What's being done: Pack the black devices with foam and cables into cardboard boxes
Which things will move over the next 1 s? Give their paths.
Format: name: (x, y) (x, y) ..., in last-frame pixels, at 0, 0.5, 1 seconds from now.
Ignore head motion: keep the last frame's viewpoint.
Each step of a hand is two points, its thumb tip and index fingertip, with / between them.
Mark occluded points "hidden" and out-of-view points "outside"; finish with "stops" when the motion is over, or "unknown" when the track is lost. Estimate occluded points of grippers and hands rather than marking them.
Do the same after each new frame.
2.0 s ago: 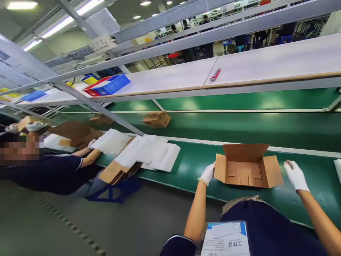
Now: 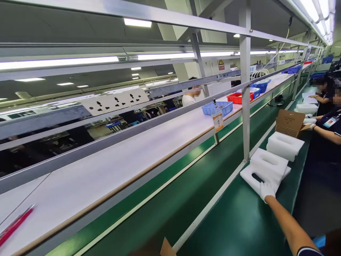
white foam insert with oval cutout: (257, 179) (220, 205) outside
right hand: (263, 190)/(262, 183) (225, 216)/(225, 201) outside

